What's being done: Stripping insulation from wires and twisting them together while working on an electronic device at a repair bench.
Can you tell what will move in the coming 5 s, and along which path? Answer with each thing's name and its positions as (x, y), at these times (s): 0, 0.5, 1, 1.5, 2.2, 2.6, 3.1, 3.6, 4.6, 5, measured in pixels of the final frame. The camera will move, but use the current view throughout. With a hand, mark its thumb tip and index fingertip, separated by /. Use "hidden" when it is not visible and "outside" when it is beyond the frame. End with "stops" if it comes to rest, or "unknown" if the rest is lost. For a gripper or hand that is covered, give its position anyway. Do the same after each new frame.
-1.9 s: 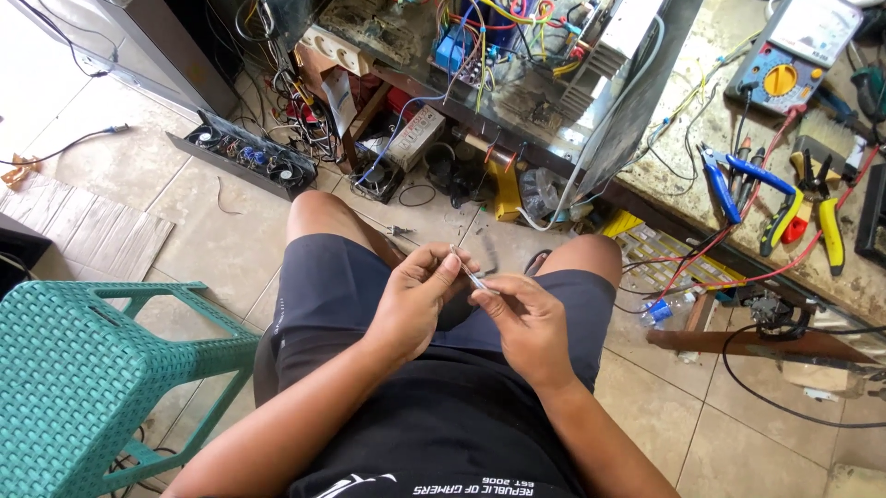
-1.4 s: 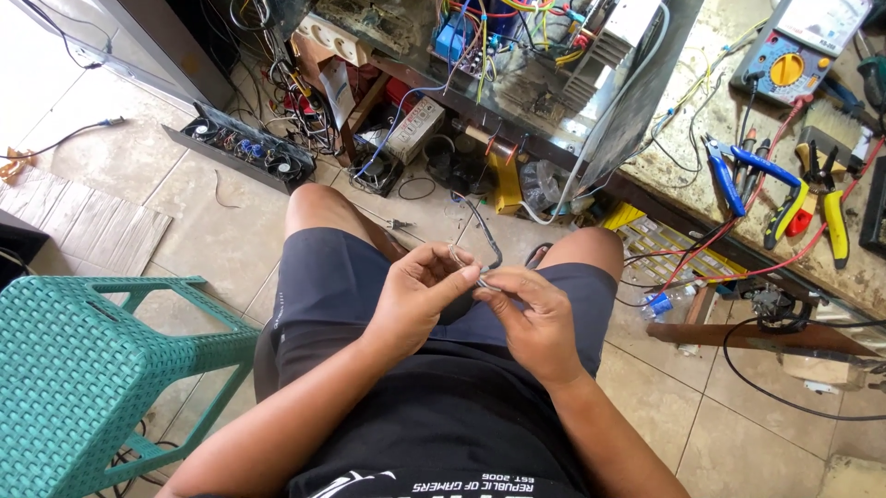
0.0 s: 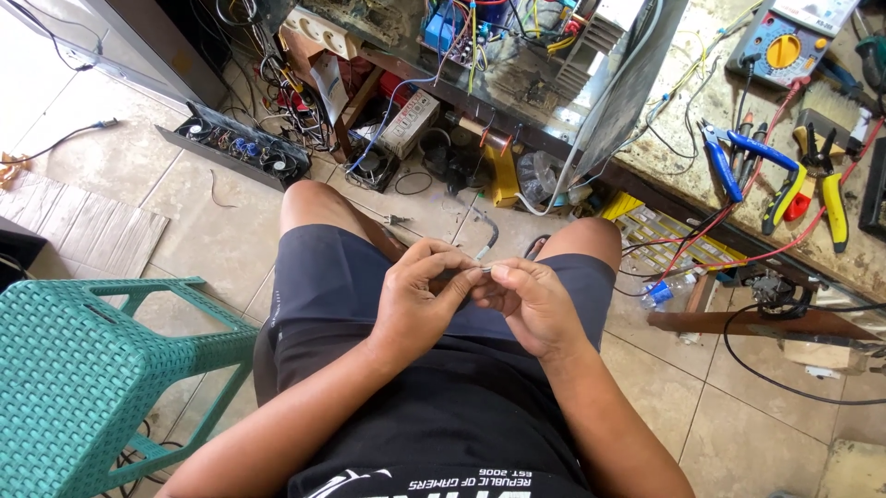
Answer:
short black-sheathed multi-core cable: (490, 243) (493, 239) (492, 236) (483, 228) (465, 222) (445, 248) (456, 249) (443, 230) (457, 238) (466, 267)
left hand: (478, 268)/(473, 263) (475, 260)/(474, 256) (473, 260)/(473, 256) (479, 262)/(475, 257) (462, 244)/(463, 252) (430, 214)/(435, 230) (445, 235)/(453, 215) (436, 202)/(448, 219) (453, 206)/(460, 219) (465, 260)/(460, 252)
right hand: (495, 272)/(484, 272) (492, 266)/(479, 263) (491, 267)/(479, 262) (492, 255)/(482, 254) (504, 251)/(482, 268) (496, 256)/(480, 292) (474, 258)/(464, 284) (442, 230)/(440, 265) (458, 250)/(452, 271) (483, 262)/(479, 245)

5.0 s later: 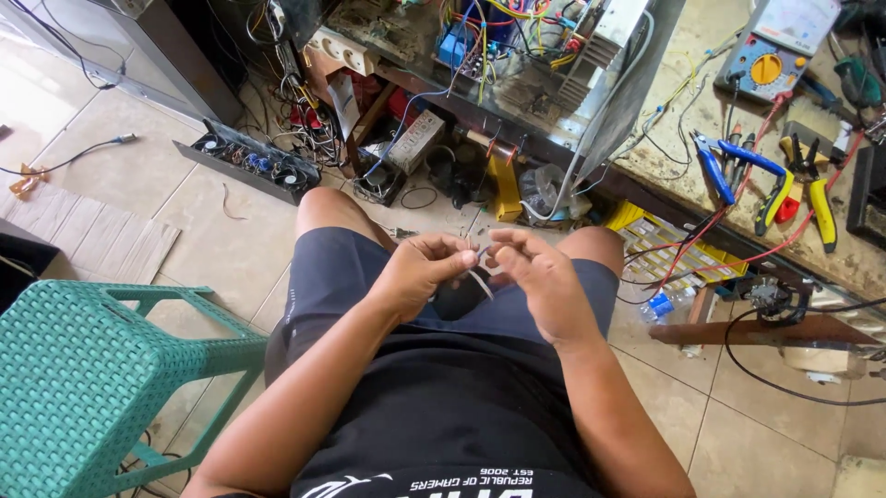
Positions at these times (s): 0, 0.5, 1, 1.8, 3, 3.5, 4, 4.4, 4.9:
short black-sheathed multi-core cable: (478, 260) (459, 264) (499, 274) (501, 287) (498, 310) (492, 306) (508, 275) (498, 269) (473, 271)
left hand: (476, 255)/(472, 248) (497, 289)/(489, 271) (495, 275)/(492, 265) (463, 226)/(461, 232) (515, 259)/(511, 251) (485, 245)/(489, 257) (505, 276)/(497, 278) (497, 279)/(491, 276) (462, 282)/(470, 274)
right hand: (495, 253)/(491, 238) (494, 260)/(491, 263) (503, 255)/(496, 266) (539, 244)/(539, 223) (526, 259)/(521, 252) (529, 258)/(524, 260) (529, 266)/(530, 261) (510, 271)/(506, 260) (527, 270)/(516, 266)

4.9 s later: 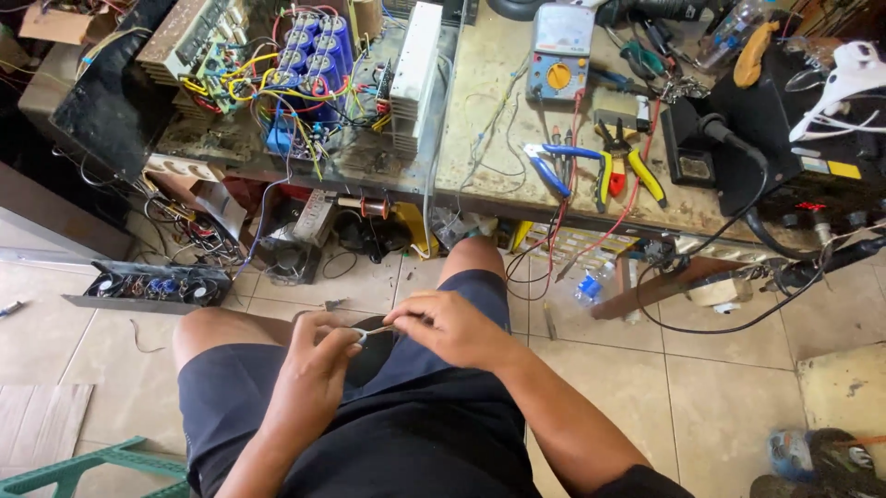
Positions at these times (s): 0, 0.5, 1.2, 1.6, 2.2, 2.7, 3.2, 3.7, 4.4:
short black-sheathed multi-core cable: (353, 335) (307, 289) (320, 253) (314, 256) (274, 263) (301, 269) (303, 270) (268, 278) (264, 278)
blue-handled wire cutters: (556, 162) (554, 147) (374, 274) (367, 272) (372, 281) (372, 286) (373, 292) stops
left hand: (350, 347)/(356, 338) (315, 290)/(317, 288) (333, 252)/(333, 252) (327, 257)/(323, 259) (321, 265)/(317, 271) (315, 276)/(316, 283) (313, 273)/(312, 280) (309, 274)/(314, 286) (300, 278)/(310, 290)
right hand: (400, 317)/(391, 316) (545, 159)/(567, 152) (372, 274)/(386, 303) (366, 268)/(376, 297) (369, 281)/(387, 309) (367, 291)/(388, 320) (368, 296)/(381, 324) (368, 295)/(386, 322) (371, 303)/(400, 319)

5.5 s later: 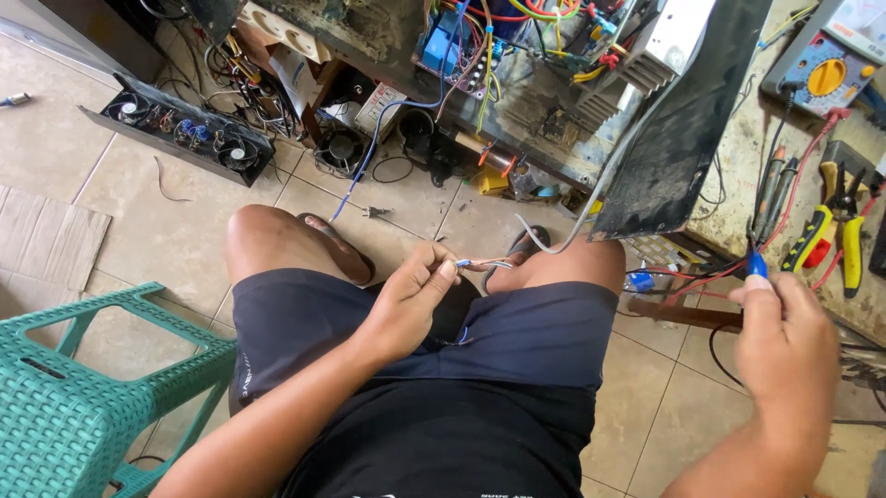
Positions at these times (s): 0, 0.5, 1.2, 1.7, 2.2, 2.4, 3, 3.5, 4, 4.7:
short black-sheathed multi-core cable: (454, 266) (498, 291) (485, 330) (476, 362) (600, 235) (739, 185) outside outside outside (821, 198)
blue-handled wire cutters: (757, 267) (800, 209) stops
left hand: (452, 265)/(457, 276) (498, 297)/(500, 302) (511, 429)/(467, 423) (482, 376)/(449, 379) (587, 185)/(580, 245) (732, 105)/(716, 189) (360, 61)/(304, 9) (280, 223)/(269, 219) (291, 216)/(273, 214) (553, 230)/(553, 184)
right hand: (746, 288)/(735, 301) (625, 301)/(630, 276) (506, 419)/(537, 424) (491, 382)/(502, 397) (614, 302)/(625, 273) (709, 238)/(732, 183) outside outside outside (784, 207)/(777, 168)

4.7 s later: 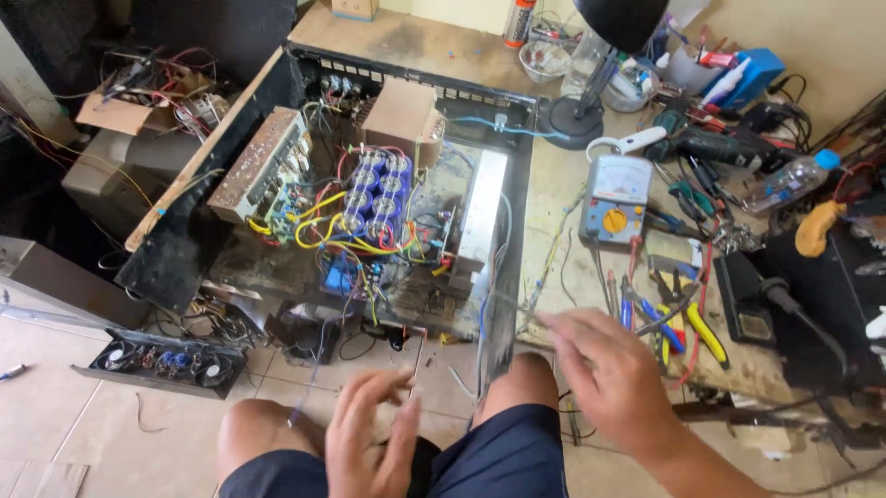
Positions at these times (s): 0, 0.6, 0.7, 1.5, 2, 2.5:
short black-sheathed multi-core cable: (568, 329) outside outside outside outside outside
blue-handled wire cutters: (638, 308) (638, 308) (638, 308) (638, 308) (638, 308) (666, 328)
left hand: (405, 397)/(403, 362) (492, 467)/(509, 436) (496, 478)/(507, 442) outside/(462, 466) (433, 472)/(434, 466) (389, 453)/(390, 454)
right hand: (551, 340)/(536, 317) (503, 448)/(500, 435) (505, 450)/(502, 443) (500, 487)/(493, 494) (615, 392)/(621, 386) (663, 341)/(672, 323)

